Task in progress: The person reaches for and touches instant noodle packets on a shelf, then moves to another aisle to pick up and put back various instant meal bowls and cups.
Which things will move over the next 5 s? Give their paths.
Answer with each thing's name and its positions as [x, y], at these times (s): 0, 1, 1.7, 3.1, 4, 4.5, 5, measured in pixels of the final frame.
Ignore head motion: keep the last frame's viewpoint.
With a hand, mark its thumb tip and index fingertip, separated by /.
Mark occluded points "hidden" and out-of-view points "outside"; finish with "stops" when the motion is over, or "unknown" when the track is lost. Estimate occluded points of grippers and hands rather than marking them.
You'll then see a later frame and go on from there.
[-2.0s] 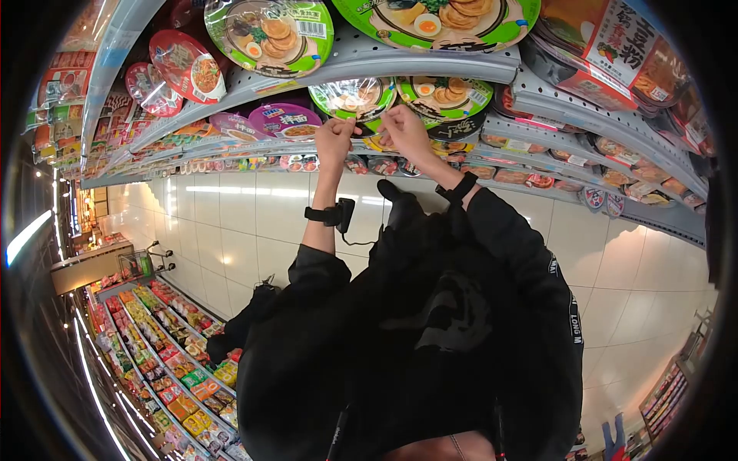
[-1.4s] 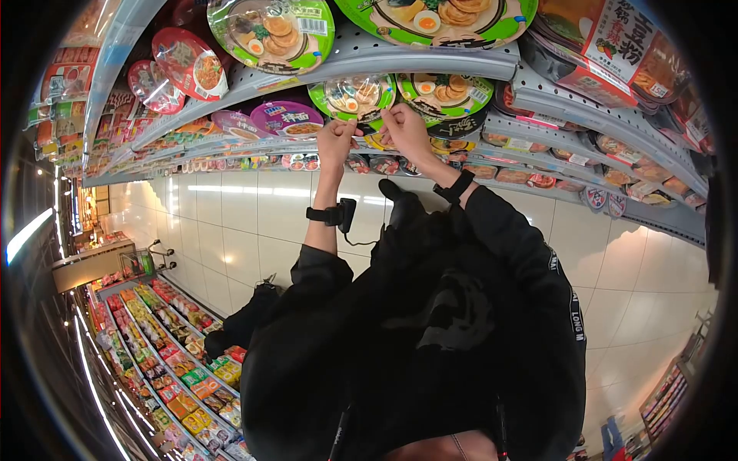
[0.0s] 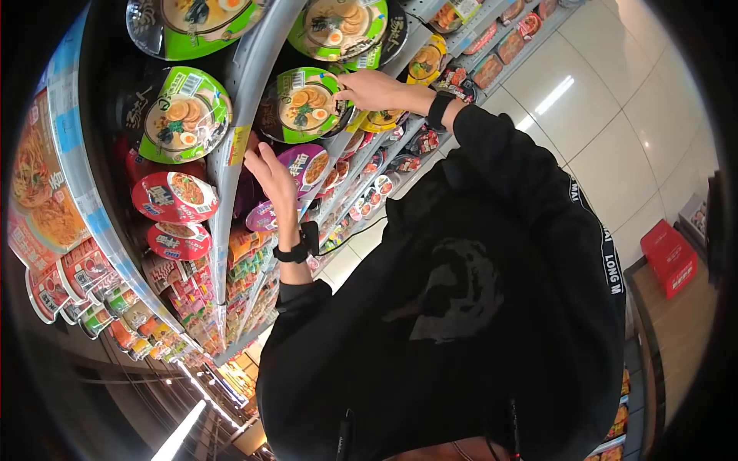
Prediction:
left hand: [260, 145]/[256, 136] [240, 110]/[240, 109] [240, 109]/[237, 109] [254, 124]/[250, 118] [258, 121]/[259, 117] [259, 124]/[256, 123] [276, 120]/[269, 118]

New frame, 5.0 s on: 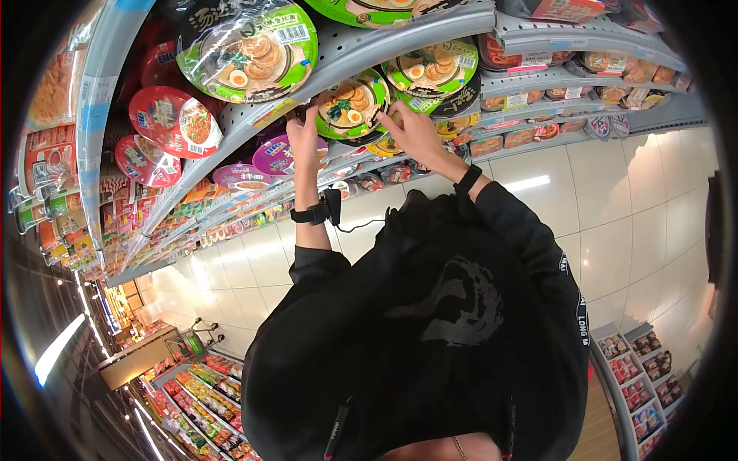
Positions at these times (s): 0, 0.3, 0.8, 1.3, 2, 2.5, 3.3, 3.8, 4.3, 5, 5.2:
left hand: [316, 104]/[307, 95] [323, 103]/[316, 94] [318, 103]/[304, 95] [324, 106]/[309, 102] [324, 107]/[307, 104] [330, 106]/[301, 101] [331, 115]/[302, 112] [335, 163]/[320, 157] [351, 149]/[354, 147] [304, 194]/[305, 188] [290, 196]/[292, 191]
right hand: [380, 119]/[393, 118] [382, 117]/[396, 117] [382, 117]/[395, 113] [419, 83]/[406, 98] [415, 88]/[413, 109] [416, 88]/[411, 105] [415, 91]/[408, 103] [404, 118]/[402, 130] [390, 137]/[388, 144] [403, 197]/[398, 197] [384, 205]/[377, 193]

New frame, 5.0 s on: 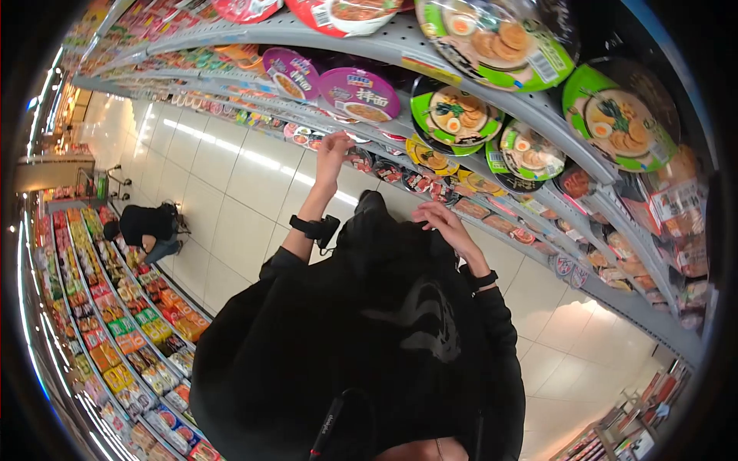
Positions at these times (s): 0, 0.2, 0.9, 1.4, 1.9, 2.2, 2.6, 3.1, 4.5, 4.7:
left hand: [343, 139]/[346, 134] [326, 129]/[328, 125] [275, 128]/[280, 125] [282, 77]/[282, 60] [287, 51]/[279, 30] [287, 53]/[282, 39] [285, 51]/[284, 36] [283, 24]/[287, 22] [283, 34]/[280, 22] [280, 43]/[280, 32]
right hand: [427, 212]/[419, 208] [404, 205]/[404, 189] [339, 143]/[364, 132] [332, 139]/[340, 130] [320, 125]/[325, 122] [315, 121]/[320, 118] [319, 115]/[327, 108] [302, 134]/[313, 118] [304, 139]/[316, 128] [304, 141]/[315, 129]

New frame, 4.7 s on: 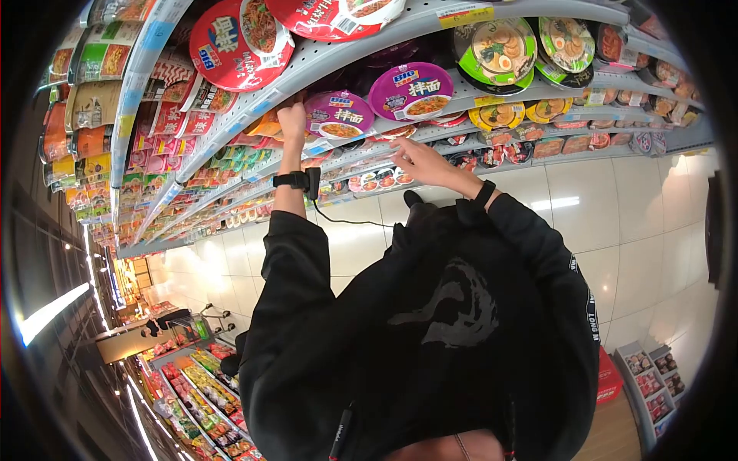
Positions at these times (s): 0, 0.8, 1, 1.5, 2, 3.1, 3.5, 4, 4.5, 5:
left hand: [305, 94]/[296, 87] [296, 158]/[286, 157] [290, 160]/[281, 158] [294, 169]/[284, 158] [302, 141]/[280, 135] [302, 135]/[277, 128] [301, 134]/[277, 128] [294, 158]/[274, 153] [282, 139]/[259, 145] [286, 139]/[261, 143]
right hand: [394, 160]/[394, 145] [395, 195]/[393, 188] [400, 196]/[397, 186] [308, 179]/[310, 164] [258, 144]/[268, 110] [268, 132]/[275, 106] [266, 132]/[271, 110] [272, 135]/[276, 109] [293, 169]/[291, 149] [316, 177]/[315, 159]

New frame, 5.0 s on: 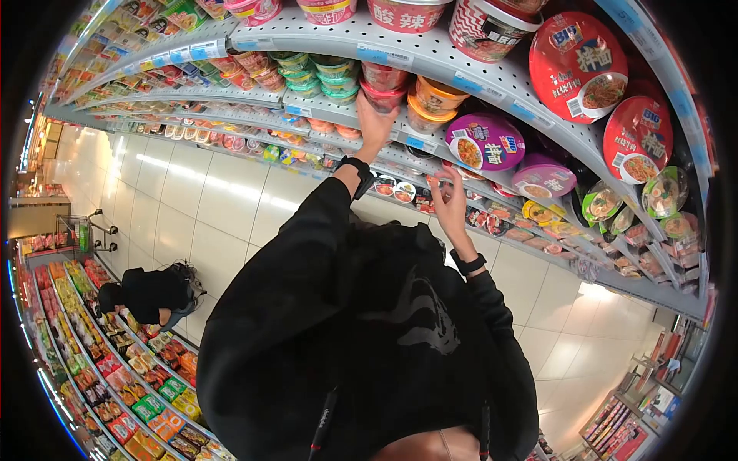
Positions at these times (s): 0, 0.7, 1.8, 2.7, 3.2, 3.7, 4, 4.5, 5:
left hand: [397, 108]/[363, 85] [399, 110]/[361, 91] [395, 114]/[359, 89] [395, 113]/[361, 90] [395, 112]/[362, 89] [341, 99]/[315, 87] [344, 105]/[319, 86] [357, 96]/[325, 81] [353, 98]/[323, 80]
right hand: [434, 184]/[445, 166] [436, 186]/[443, 170] [442, 189]/[447, 176] [436, 189]/[441, 175] [430, 177]/[435, 163] [399, 174]/[401, 159] [369, 157]/[374, 139] [341, 166]/[352, 155] [357, 170]/[364, 157]

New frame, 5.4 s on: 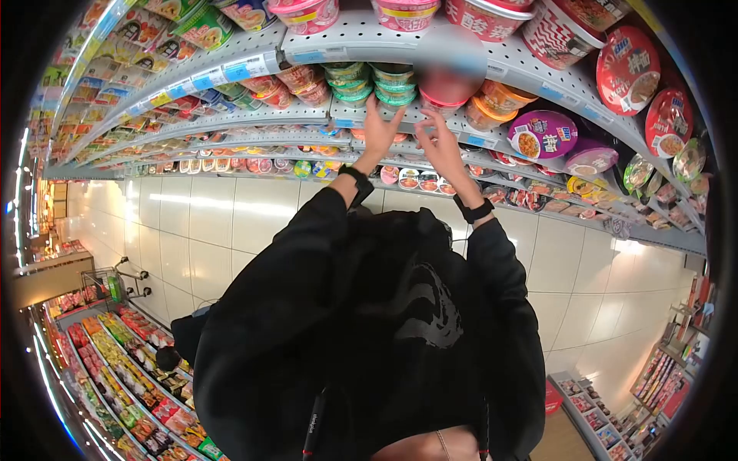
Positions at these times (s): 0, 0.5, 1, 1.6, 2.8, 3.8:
left hand: [405, 110]/[378, 91] [400, 103]/[369, 82] [402, 100]/[372, 77] [411, 93]/[373, 68] [402, 107]/[371, 81] [357, 104]/[324, 92]
right hand: [417, 131]/[422, 113] [397, 132]/[417, 109] [390, 126]/[419, 101] [393, 126]/[419, 93] [400, 129]/[422, 105] [385, 139]/[388, 115]

